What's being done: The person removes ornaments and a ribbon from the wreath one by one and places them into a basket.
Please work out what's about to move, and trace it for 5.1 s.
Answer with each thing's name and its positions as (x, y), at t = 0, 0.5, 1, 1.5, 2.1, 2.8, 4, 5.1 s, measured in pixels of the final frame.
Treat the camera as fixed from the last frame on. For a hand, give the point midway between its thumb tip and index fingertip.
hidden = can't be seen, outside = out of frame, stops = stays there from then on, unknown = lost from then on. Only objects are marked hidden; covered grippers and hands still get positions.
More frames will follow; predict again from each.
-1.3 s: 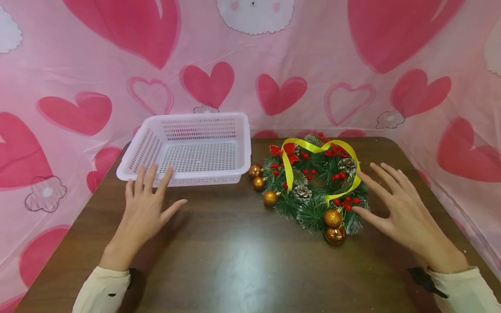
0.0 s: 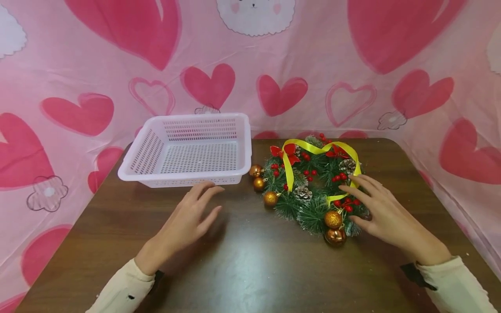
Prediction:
glittery gold ball ornament: (333, 220) (333, 220) (333, 220) (333, 220) (333, 222) (334, 223) (333, 213) (321, 193)
left hand: (221, 201) (256, 217) (293, 229) (323, 227) (338, 227) (335, 224) (336, 215) (323, 196)

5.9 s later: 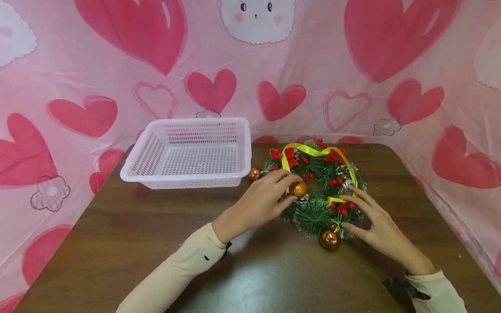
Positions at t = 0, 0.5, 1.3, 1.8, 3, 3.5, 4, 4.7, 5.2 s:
glittery gold ball ornament: (297, 189) (277, 186) (235, 154) (213, 143) (180, 140) (173, 143) hidden hidden hidden
left hand: (301, 191) (280, 187) (235, 156) (213, 144) (178, 139) (171, 142) (168, 140) (183, 141) (200, 145)

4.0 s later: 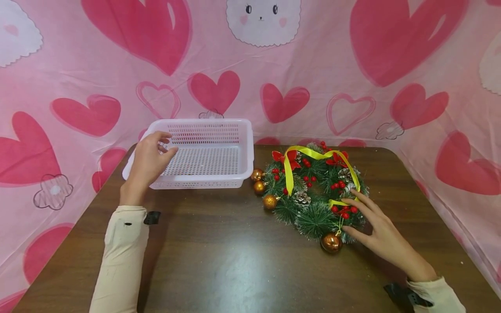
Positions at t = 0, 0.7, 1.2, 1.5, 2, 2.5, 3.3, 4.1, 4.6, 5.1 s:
left hand: (171, 141) (186, 142) (203, 146) (217, 152) (255, 176) (297, 220) (334, 241) (335, 244) (334, 245) (338, 250)

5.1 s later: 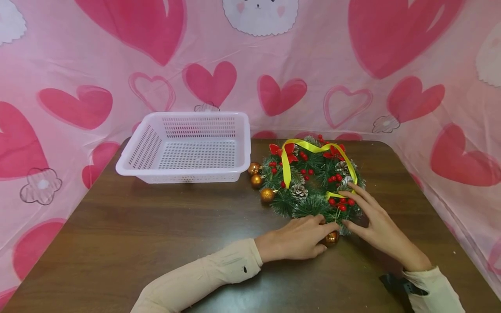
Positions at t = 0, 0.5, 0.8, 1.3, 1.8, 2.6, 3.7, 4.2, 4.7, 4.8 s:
shiny copper ball ornament: (330, 236) (332, 233) (340, 229) (341, 224) (343, 224) (344, 225) (336, 213) (315, 179) (293, 153) (289, 151)
left hand: (337, 243) (341, 240) (347, 236) (347, 229) (349, 228) (351, 231) (341, 220) (321, 184) (298, 155) (295, 152)

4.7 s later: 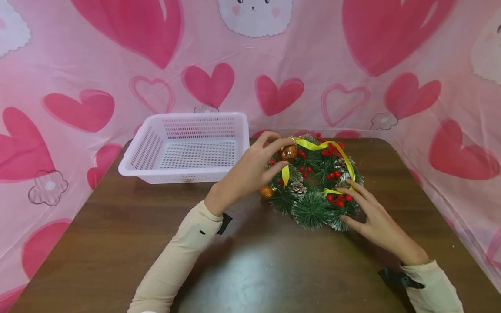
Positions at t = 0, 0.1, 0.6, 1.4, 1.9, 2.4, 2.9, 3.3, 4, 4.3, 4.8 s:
shiny copper ball ornament: (288, 151) (285, 149) (244, 153) (185, 143) (163, 141) (155, 147) (154, 156) (152, 158) (165, 158) stops
left hand: (293, 153) (290, 150) (248, 154) (190, 144) (168, 141) (160, 146) (158, 156) (156, 158) (154, 154) (159, 150) (169, 148)

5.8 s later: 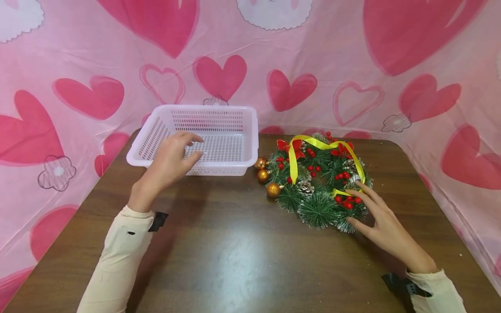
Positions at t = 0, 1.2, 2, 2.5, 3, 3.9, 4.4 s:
left hand: (199, 146) (248, 168) (274, 181) (278, 188) (278, 193) stops

